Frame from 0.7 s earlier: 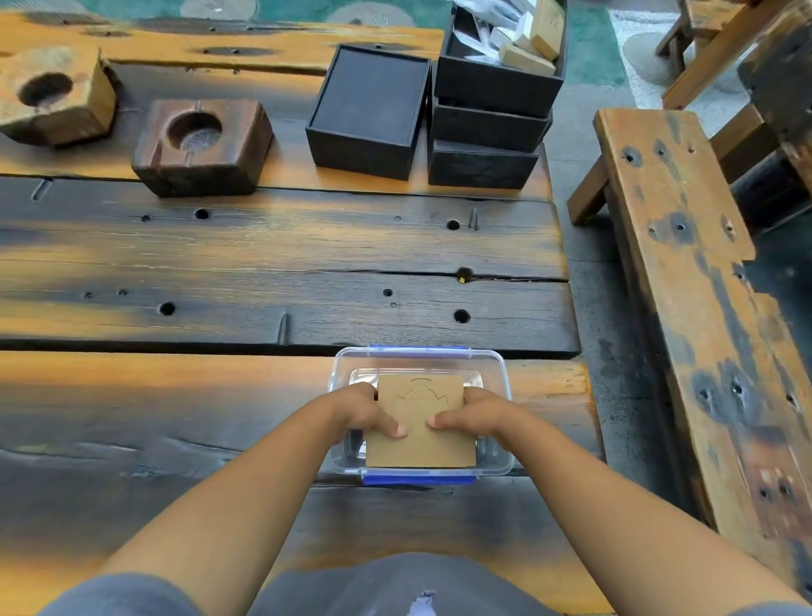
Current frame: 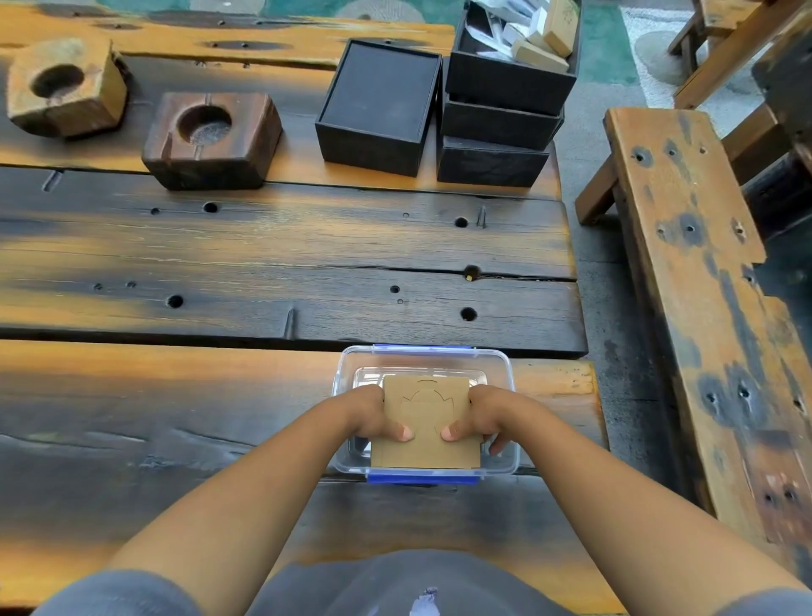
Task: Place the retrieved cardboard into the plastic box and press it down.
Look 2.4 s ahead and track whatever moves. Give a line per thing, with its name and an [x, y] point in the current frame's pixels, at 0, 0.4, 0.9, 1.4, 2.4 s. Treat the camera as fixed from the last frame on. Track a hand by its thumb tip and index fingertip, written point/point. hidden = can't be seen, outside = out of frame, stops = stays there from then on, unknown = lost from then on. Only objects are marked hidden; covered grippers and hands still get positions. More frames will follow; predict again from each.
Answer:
left hand: [415, 438]/[399, 410] [416, 436]/[375, 405] [404, 436]/[369, 408] [404, 430]/[379, 398] [400, 446]/[360, 373]
right hand: [440, 439]/[461, 415] [433, 436]/[460, 413] [435, 429]/[455, 418] [447, 416]/[461, 390] [439, 427]/[472, 396]

